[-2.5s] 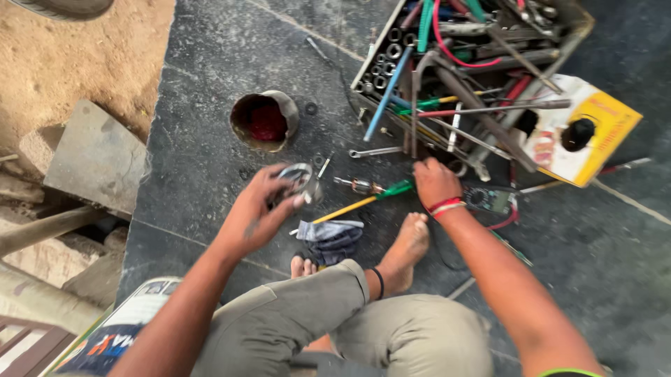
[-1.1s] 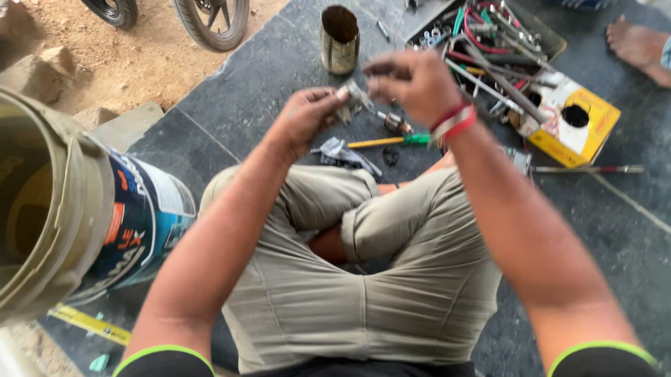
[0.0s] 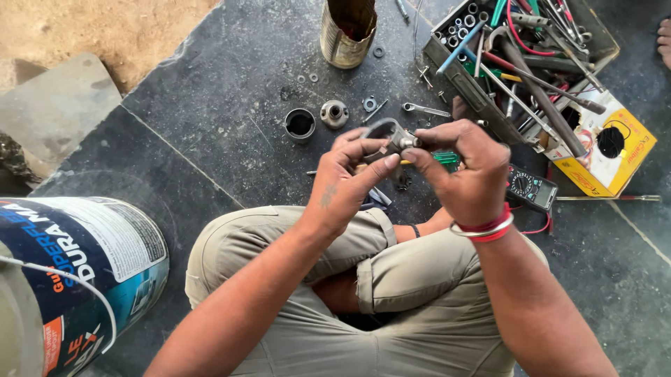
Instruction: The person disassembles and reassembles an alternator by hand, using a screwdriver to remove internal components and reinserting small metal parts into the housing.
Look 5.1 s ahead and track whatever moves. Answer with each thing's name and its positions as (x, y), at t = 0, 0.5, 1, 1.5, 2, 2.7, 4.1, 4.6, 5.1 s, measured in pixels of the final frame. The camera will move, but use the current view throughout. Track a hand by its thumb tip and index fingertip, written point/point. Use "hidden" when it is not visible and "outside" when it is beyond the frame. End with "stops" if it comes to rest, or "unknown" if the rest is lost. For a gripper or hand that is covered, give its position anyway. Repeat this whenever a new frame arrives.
round metal end housing: (388, 139) (356, 125) (360, 126) (374, 135) (372, 133) (374, 132) (318, 102) (332, 100) (338, 105)
silver offset ring spanner: (427, 109) (427, 109) (427, 109) (427, 109) (427, 109) (427, 109) (427, 109) (416, 99) (487, 70)
blue-grey rag: (375, 197) (375, 197) hidden hidden hidden hidden (336, 177) (342, 186) (342, 186)
left hand: (390, 162)/(390, 148) (373, 154)/(370, 135) (373, 157)/(373, 136) (382, 165)/(384, 143) (382, 165)/(382, 144) (378, 166)/(382, 146) (318, 106)/(315, 99) (341, 110)/(336, 101) (349, 111)/(342, 103)
right hand: (406, 152)/(422, 135) (387, 180)/(395, 150) (410, 157)/(407, 139) (424, 159)/(403, 146) (410, 161)/(409, 139) (402, 138)/(392, 158) (371, 189)/(346, 175) (424, 108)/(428, 98) (503, 59)/(511, 51)

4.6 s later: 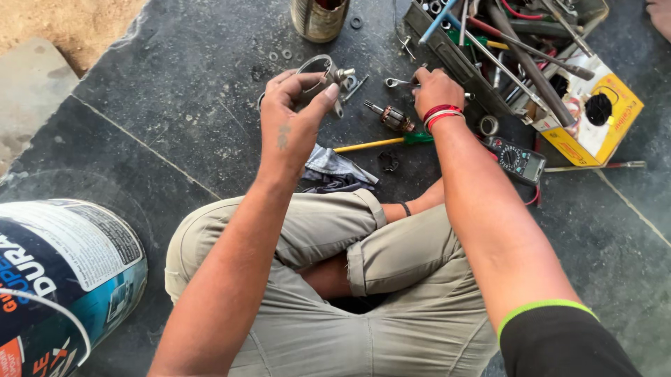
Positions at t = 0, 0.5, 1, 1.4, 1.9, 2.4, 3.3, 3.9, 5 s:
round metal end housing: (321, 82) (327, 88) (292, 69) (298, 75) (302, 80) (324, 76) (282, 75) (265, 110) (275, 76)
silver offset ring spanner: (406, 83) (485, 48) (359, 97) (359, 105) (365, 115) (364, 159) (354, 117) (327, 144) (326, 118)
left hand: (331, 93)/(325, 84) (339, 94)/(332, 86) (309, 80)/(303, 71) (299, 84)/(300, 76) (313, 99)/(311, 89) (346, 100)/(345, 84) (285, 110)/(285, 92) (207, 74)/(271, 73) (232, 42)/(286, 59)
right hand: (413, 92)/(418, 82) (500, 33)/(508, 25) (390, 120)/(376, 111) (397, 128)/(384, 115) (391, 130)/(376, 127) (378, 161)/(346, 195) (374, 127)/(382, 147) (347, 155)/(369, 155) (340, 143)/(363, 158)

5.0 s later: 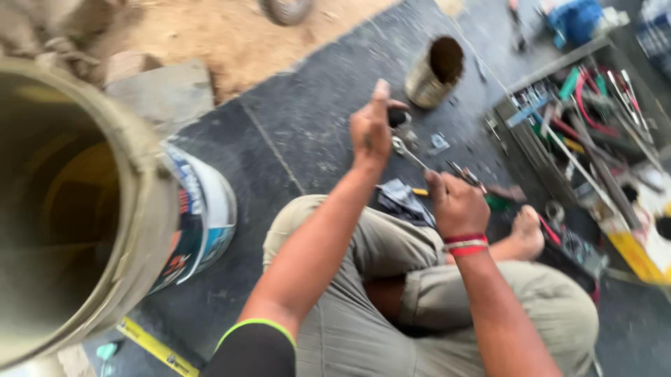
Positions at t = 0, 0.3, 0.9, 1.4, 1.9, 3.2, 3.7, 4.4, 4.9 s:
round metal end housing: (395, 118) (401, 122) (388, 107) (376, 127) (384, 140) (466, 167) (467, 168) (474, 171) (484, 187)
silver offset ring spanner: (416, 160) (422, 156) (421, 141) (430, 224) (437, 236) stops
black plastic brush holder: hidden hidden hidden hidden hidden (509, 156) (513, 154) (512, 156) (525, 174)
left hand: (379, 89)/(405, 110) (377, 87)/(404, 101) (331, 87)/(378, 82) (337, 96)/(371, 92) (369, 109)/(380, 116) (465, 194)/(480, 145) (467, 192)/(480, 144) (477, 192)/(478, 145) (470, 209)/(487, 172)
right hand: (430, 175)/(439, 196) (422, 174)/(422, 193) (410, 164)/(404, 177) (450, 231)/(441, 224) (429, 220)/(424, 214) (503, 175)/(509, 158) (516, 163)/(521, 151) (518, 160)/(525, 149) (527, 170)/(528, 160)

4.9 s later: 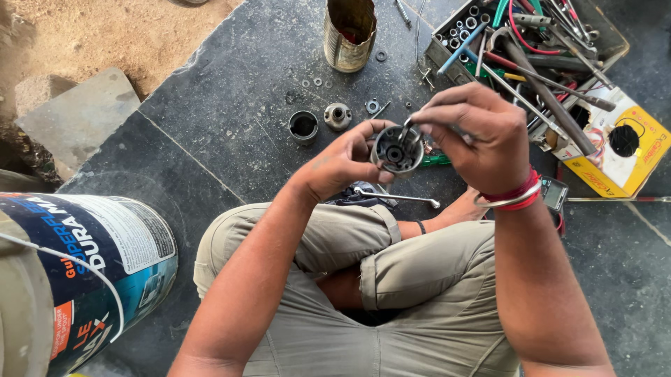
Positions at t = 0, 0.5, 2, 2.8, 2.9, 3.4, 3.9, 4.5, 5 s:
round metal end housing: (397, 149) (400, 164) (388, 150) (387, 147) (386, 148) (384, 150) (385, 144) (389, 123) (376, 123)
black plastic brush holder: (406, 136) (404, 162) (390, 148) (388, 145) (388, 146) (385, 149) (385, 138) hidden hidden
left hand: (384, 177)/(401, 130) (375, 181)/(402, 142) (383, 143)/(390, 115) (377, 154)/(395, 120) (376, 155)/(396, 118) (374, 154)/(394, 122) (397, 160)/(389, 120) (401, 133)/(375, 97) (350, 107)/(367, 97)
right hand: (425, 124)/(420, 114) (413, 157)/(402, 144) (402, 133)/(400, 126) (398, 137)/(403, 123) (400, 137)/(404, 125) (392, 148)/(395, 126) (396, 142)/(392, 125) (406, 120)/(408, 110) (388, 127)/(394, 119)

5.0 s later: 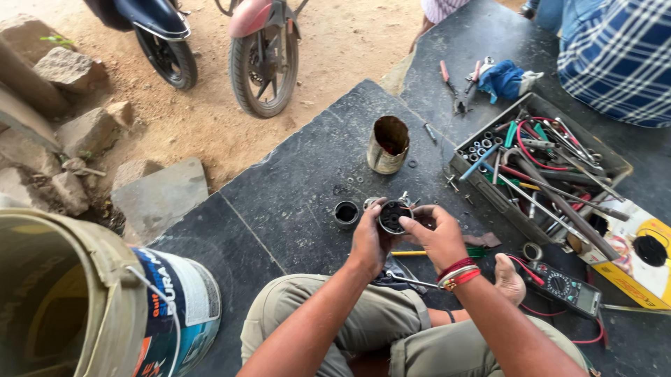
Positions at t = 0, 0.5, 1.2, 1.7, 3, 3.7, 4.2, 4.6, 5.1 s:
round metal end housing: (395, 217) (359, 205) (338, 204) (357, 212) (366, 209) (368, 198) (366, 196) (369, 198) (373, 200)
left hand: (374, 203)/(388, 196) (336, 193)/(364, 193) (312, 191)/(347, 190) (333, 194)/(364, 198) (340, 189)/(368, 189) (315, 188)/(369, 170) (312, 189)/(369, 169) (317, 188)/(370, 170) (326, 187)/(374, 173)
right hand: (405, 221)/(410, 215) (437, 212)/(433, 207) (473, 218)/(472, 213) (462, 216)/(464, 212) (449, 231)/(457, 223) (374, 241)/(378, 236) (379, 237)/(376, 226) (374, 238)/(372, 233) (372, 245)/(367, 233)

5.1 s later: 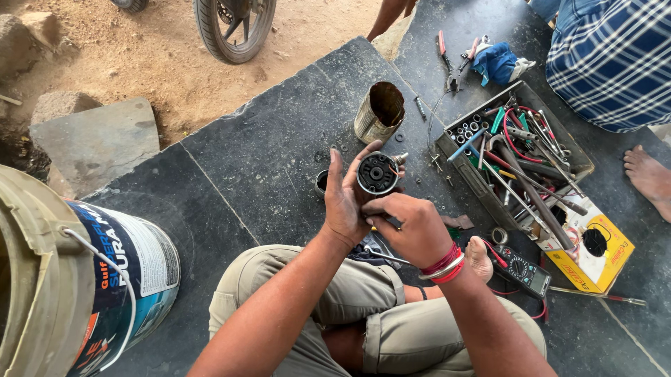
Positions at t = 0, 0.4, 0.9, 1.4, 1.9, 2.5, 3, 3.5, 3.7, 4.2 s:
round metal end housing: (377, 173) (378, 176) (378, 176) (386, 183) (394, 192) (394, 195) (393, 198) stops
small metal screw: (377, 209) (388, 206) (401, 202) (424, 185) (402, 198) hidden hidden hidden hidden hidden
left hand: (328, 152)/(380, 143) (331, 153)/(381, 146) (341, 152)/(381, 145) (357, 157)/(391, 155) (375, 167)/(402, 166) (378, 168)/(403, 173) (380, 167)/(404, 176) stops
right hand: (372, 221)/(368, 208) (370, 226)/(369, 215) (409, 214)/(410, 205) (440, 186)/(436, 177) (407, 203)/(408, 192) (400, 206)/(403, 196) (401, 211)/(403, 202) (399, 214)/(397, 206) stops

